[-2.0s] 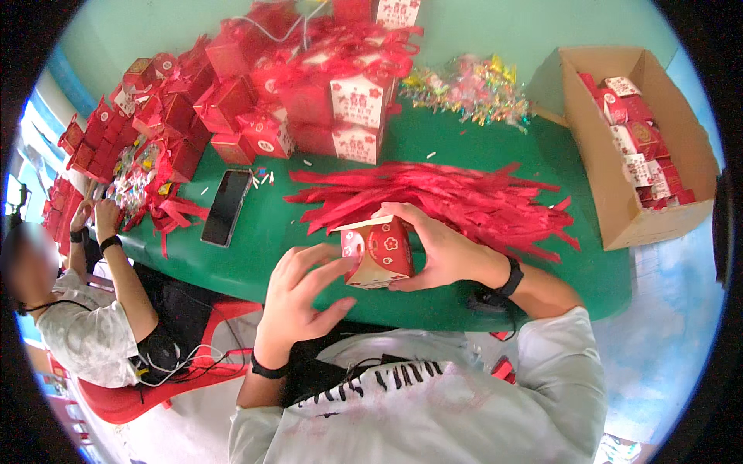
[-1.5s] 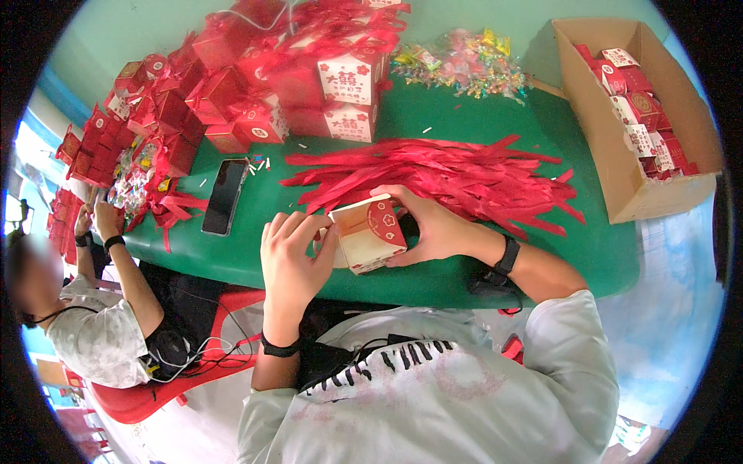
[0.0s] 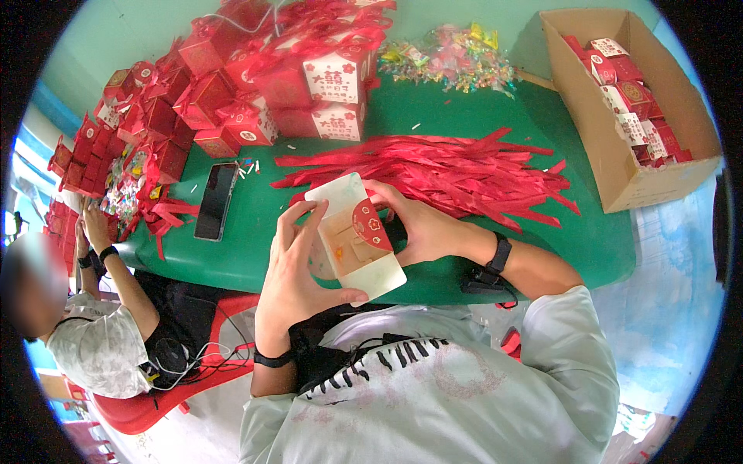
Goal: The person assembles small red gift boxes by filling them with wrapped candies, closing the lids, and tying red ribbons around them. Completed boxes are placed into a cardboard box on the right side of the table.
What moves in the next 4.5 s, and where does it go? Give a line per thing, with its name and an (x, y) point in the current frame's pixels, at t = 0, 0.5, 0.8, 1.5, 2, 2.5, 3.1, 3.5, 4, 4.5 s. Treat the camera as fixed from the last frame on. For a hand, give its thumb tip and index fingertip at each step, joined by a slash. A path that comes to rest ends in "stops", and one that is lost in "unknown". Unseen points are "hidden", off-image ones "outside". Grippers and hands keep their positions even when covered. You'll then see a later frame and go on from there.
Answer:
left hand: (362, 300)/(324, 201) (361, 300)/(321, 197) (349, 314)/(327, 203) (347, 299)/(319, 210) (340, 298)/(310, 213) (349, 293)/(322, 203) (352, 295)/(320, 209) (345, 283)/(312, 211) (348, 287)/(318, 212) (348, 286)/(319, 212)
right hand: (380, 273)/(358, 181) (387, 256)/(358, 214) (378, 269)/(345, 237) (387, 228)/(392, 226) (385, 262)/(371, 204) (389, 251)/(374, 199) (390, 249)/(366, 197) (415, 160)/(409, 140) (440, 65)/(439, 37) (450, 63)/(439, 54)

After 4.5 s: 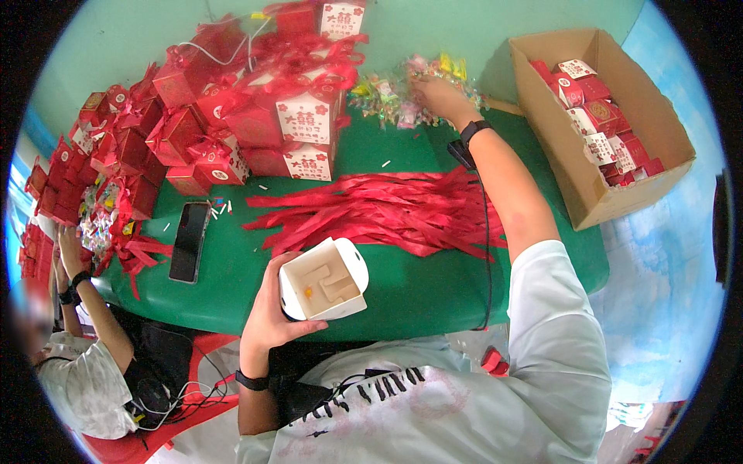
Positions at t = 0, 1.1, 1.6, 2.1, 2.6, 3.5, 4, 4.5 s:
small red gift box with white interior: (323, 282) hidden (317, 270) (312, 270) stops
small pink wrapped candy: (407, 117) (407, 117) (407, 117) (411, 126) (421, 118) (411, 132) stops
right hand: (421, 96)/(411, 86) (333, 207)/(328, 188) (409, 129)/(417, 100) (405, 130)/(412, 103) (411, 128)/(418, 102) (458, 119)/(457, 115) (425, 135)/(447, 111) (421, 132)/(445, 108)

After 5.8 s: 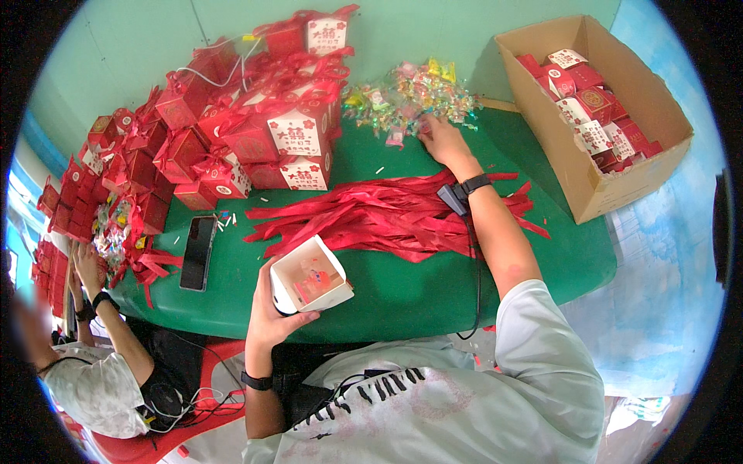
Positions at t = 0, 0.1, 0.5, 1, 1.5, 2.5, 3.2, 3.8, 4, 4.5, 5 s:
clear-wrapped multicolored candy: (423, 125) (423, 125) (425, 125) (392, 95) (296, 269) (314, 275) (318, 275) (321, 271) stops
green and teal wrapped candy: hidden hidden hidden hidden hidden hidden hidden (432, 126) (432, 126) (436, 129) (324, 180)
right hand: (421, 136)/(424, 117) (420, 136)/(422, 117) (421, 132)/(422, 121) (379, 105)/(379, 88) (301, 286)/(275, 261) (304, 267)/(292, 262) (396, 156)/(390, 143) (429, 135)/(438, 114) (425, 133)/(429, 115) (428, 128)/(431, 125) (335, 186)/(322, 171)

